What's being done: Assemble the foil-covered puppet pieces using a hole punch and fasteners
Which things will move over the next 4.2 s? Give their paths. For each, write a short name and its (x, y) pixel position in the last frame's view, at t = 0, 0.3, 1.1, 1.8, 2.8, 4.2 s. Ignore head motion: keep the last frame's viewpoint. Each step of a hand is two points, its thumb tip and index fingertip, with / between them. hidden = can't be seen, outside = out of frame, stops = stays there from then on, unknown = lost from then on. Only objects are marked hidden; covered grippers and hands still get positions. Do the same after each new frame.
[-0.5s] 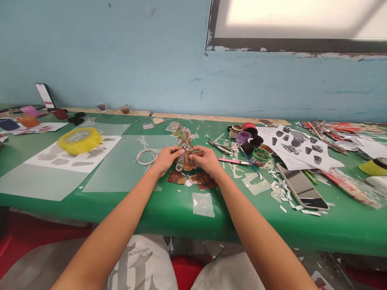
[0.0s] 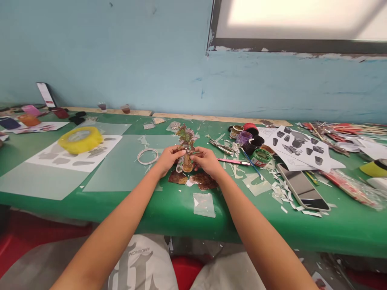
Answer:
foil-covered puppet body: (187, 147) (188, 147) (184, 151) (182, 146) (177, 143) (188, 147)
left hand: (188, 152)/(187, 151) (189, 153)/(186, 152) (191, 155)/(185, 157) (186, 151)/(175, 152) (186, 152)/(183, 153) (186, 154)/(183, 152)
right hand: (189, 157)/(190, 155) (190, 156)/(191, 154) (189, 157)/(189, 157) (184, 162)/(187, 163) (201, 145)/(200, 146) (199, 145)/(196, 149)

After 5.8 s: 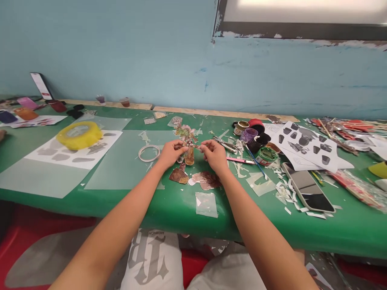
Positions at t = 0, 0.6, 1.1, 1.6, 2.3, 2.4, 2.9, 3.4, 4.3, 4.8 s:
foil-covered puppet body: (187, 142) (177, 133) (169, 136) (168, 135) (164, 137) (164, 136) (182, 141) (183, 155) (183, 153) (182, 145)
small brown foil puppet piece: (179, 176) (179, 176) (179, 176) (188, 165) (194, 158) (194, 155) (196, 148) (192, 153) (191, 154) (194, 151)
narrow pink foil puppet piece: (181, 159) (189, 162) (195, 165) stops
left hand: (191, 148)/(185, 147) (189, 145)/(183, 146) (181, 140)/(174, 148) (182, 140)/(175, 147) (176, 137)/(171, 143) (178, 138)/(172, 144) (188, 153)/(181, 154) (186, 147)/(183, 150) (179, 141)/(176, 150) (195, 162)/(187, 162)
right hand: (201, 145)/(201, 146) (201, 144)/(200, 140) (184, 176)/(182, 168) (189, 169)/(187, 157) (196, 153)/(200, 149) (197, 153)/(204, 149) (197, 152)/(201, 151) (193, 156)/(198, 153) (191, 157)/(197, 155) (193, 154)/(200, 152)

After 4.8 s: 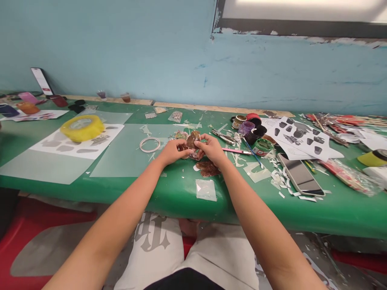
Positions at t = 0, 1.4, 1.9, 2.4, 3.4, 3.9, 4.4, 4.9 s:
foil-covered puppet body: (181, 138) (184, 150) stops
small brown foil puppet piece: (193, 141) (186, 138) (185, 115) (187, 120) (187, 121) (187, 122) (187, 121) (198, 110)
metal hole punch: (224, 137) (222, 131) (201, 122) (202, 129) (200, 131) (200, 131) (200, 132) (196, 123)
left hand: (194, 151)/(187, 152) (187, 138)/(183, 140) (186, 114)/(182, 118) (191, 122)/(183, 124) (191, 124)/(184, 125) (189, 123)/(183, 124) (190, 124)/(183, 125) (203, 132)/(207, 127)
right hand: (193, 143)/(199, 142) (223, 135)/(225, 137) (198, 129)/(205, 134) (201, 136)/(208, 140) (199, 138)/(206, 142) (199, 139)/(205, 142) (200, 141)/(205, 143) (192, 133)/(196, 139)

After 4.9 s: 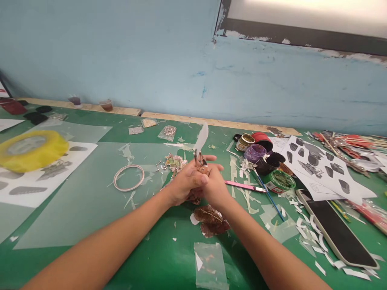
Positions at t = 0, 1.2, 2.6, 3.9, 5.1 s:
foil-covered puppet body: (175, 164) (175, 164) (175, 164) (187, 165) (170, 149)
small brown foil puppet piece: (201, 138) (184, 149) (199, 177) stops
metal hole punch: (200, 161) (202, 163) (226, 151) (216, 158) (208, 164)
left hand: (211, 179)/(214, 162) (194, 152)/(188, 154) (196, 169)/(197, 160) (181, 183)/(179, 168) (194, 152)/(187, 156)
right hand: (192, 173)/(197, 179) (202, 167)/(205, 175) (220, 155)/(223, 161) (210, 162)/(220, 171) (204, 170)/(212, 176)

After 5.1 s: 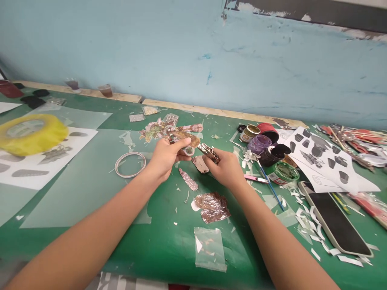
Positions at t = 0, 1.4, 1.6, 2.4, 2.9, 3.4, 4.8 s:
foil-covered puppet body: (171, 133) (167, 133) (168, 132) (169, 133) (183, 127) (265, 106) (177, 137)
metal hole punch: (209, 152) (204, 154) (203, 154) (202, 154) (209, 153) (228, 142) (205, 154)
left hand: (196, 139)/(189, 143) (195, 145)/(191, 150) (194, 148)/(189, 152) (196, 145)/(190, 149) (204, 150)/(195, 148) (198, 145)/(196, 143) (194, 144)/(189, 156)
right hand: (205, 158)/(213, 164) (201, 161)/(209, 168) (200, 161)/(208, 168) (200, 162)/(207, 168) (202, 163)/(213, 167) (211, 153)/(222, 161) (204, 159)/(206, 165)

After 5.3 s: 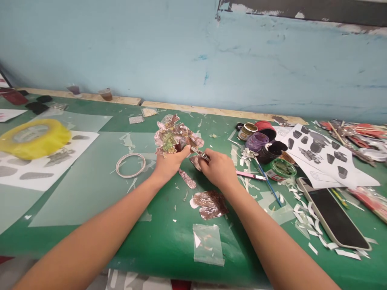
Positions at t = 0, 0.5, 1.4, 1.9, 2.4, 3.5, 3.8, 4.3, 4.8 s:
foil-covered puppet body: (175, 137) (183, 137) (196, 136) (171, 131) (173, 133) (177, 135) (177, 134) (177, 134) (174, 132)
small brown foil puppet piece: (196, 162) (196, 162) (198, 161) (199, 161) (204, 163) (202, 156) (200, 156) (200, 155) (198, 152)
metal hole punch: (201, 155) (213, 149) (225, 155) (233, 158) hidden hidden hidden hidden hidden
right hand: (202, 158)/(204, 163) (216, 155)/(216, 156) (203, 147)/(206, 154) (201, 163)/(194, 150) (201, 151)/(206, 149) (201, 151)/(209, 150) (201, 152)/(208, 152) (201, 151)/(208, 153) (205, 148)/(209, 149)

